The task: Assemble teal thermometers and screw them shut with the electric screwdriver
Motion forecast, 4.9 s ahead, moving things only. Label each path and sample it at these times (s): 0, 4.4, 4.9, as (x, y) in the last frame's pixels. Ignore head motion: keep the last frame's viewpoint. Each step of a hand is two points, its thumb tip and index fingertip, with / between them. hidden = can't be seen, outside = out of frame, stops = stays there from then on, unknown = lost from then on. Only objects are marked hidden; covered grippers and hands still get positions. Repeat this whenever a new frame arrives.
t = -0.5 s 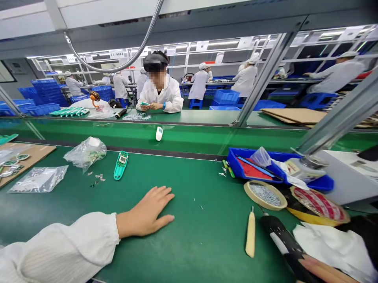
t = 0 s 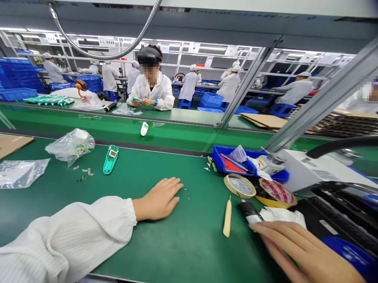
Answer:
teal thermometer body: hidden outside (182, 184)
left hand: (179, 199)/(183, 186) outside (173, 205)/(184, 206)

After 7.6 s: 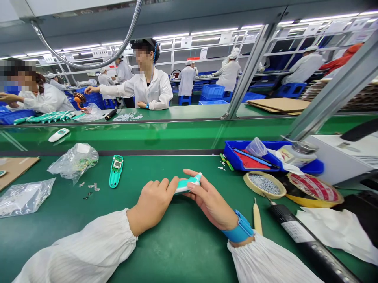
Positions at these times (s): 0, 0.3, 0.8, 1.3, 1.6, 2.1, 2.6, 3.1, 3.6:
teal thermometer body: (184, 185) (185, 186) (182, 193) (187, 163) (187, 170) (207, 154) (200, 161) (193, 198) (216, 233)
white thermometer front cover: hidden hidden (182, 193) (187, 161) (187, 168) (207, 152) (200, 160) (191, 195) (211, 230)
left hand: (167, 190)/(176, 178) (167, 193)/(177, 180) (186, 212)/(180, 192) (157, 165)/(156, 161) (174, 189)/(170, 172) (191, 181)/(188, 177) (202, 143)/(201, 146) (197, 214)/(195, 201) (231, 278)/(217, 239)
right hand: (189, 181)/(184, 170) (189, 182)/(185, 171) (187, 179)/(186, 176) (199, 153)/(201, 166) (198, 157)/(201, 168) (226, 148)/(224, 162) (226, 152)/(216, 165) (230, 203)/(222, 192) (208, 154)/(210, 150)

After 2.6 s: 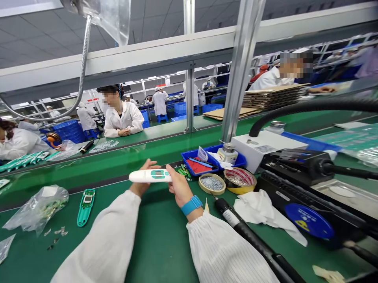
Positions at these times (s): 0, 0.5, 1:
teal thermometer body: (151, 176) (150, 211) (166, 237)
white thermometer front cover: (151, 175) (149, 209) (163, 236)
left hand: (155, 161)/(158, 163) (153, 224)/(153, 213) (172, 273)/(170, 244)
right hand: (167, 165)/(165, 176) (166, 206)/(167, 199) (167, 167)/(170, 164)

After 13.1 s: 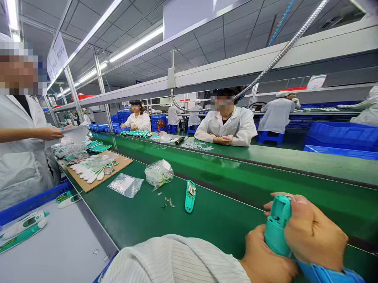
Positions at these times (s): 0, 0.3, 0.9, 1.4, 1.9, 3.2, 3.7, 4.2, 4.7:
teal thermometer body: (278, 225) (274, 221) (301, 241) (270, 242) outside outside outside outside outside
white thermometer front cover: hidden hidden (334, 255) (305, 255) stops
left hand: (341, 279)/(293, 248) (327, 263)/(289, 245) outside/(297, 259) (261, 239)/(259, 222) (260, 233)/(256, 208) outside outside outside outside
right hand: (296, 197)/(272, 196) (292, 197)/(270, 199) (323, 225)/(323, 232) (342, 273)/(349, 273) outside outside unknown

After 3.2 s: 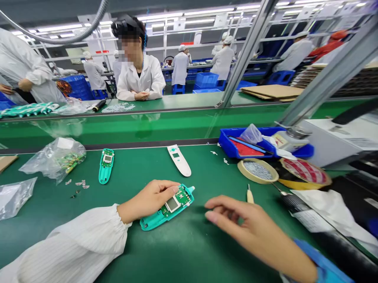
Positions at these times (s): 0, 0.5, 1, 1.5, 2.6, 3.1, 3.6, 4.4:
teal thermometer body: (168, 208) (191, 220) (195, 216) (192, 214) stops
tape-wrapped pick tool: (250, 197) (250, 197) (272, 229) (245, 219) (221, 203) (216, 202) (212, 203) (206, 201)
left hand: (182, 188)/(188, 192) (194, 207)/(200, 207) (200, 242)/(199, 216) (189, 228)/(200, 222) (187, 230)/(198, 224) (188, 229)/(197, 224) stops
right hand: (204, 210)/(204, 210) (266, 214)/(242, 213) (255, 228)/(256, 216) (242, 217)/(236, 219) (237, 224)/(230, 224) (235, 227)/(228, 230) (231, 226)/(225, 228) (232, 226)/(228, 229)

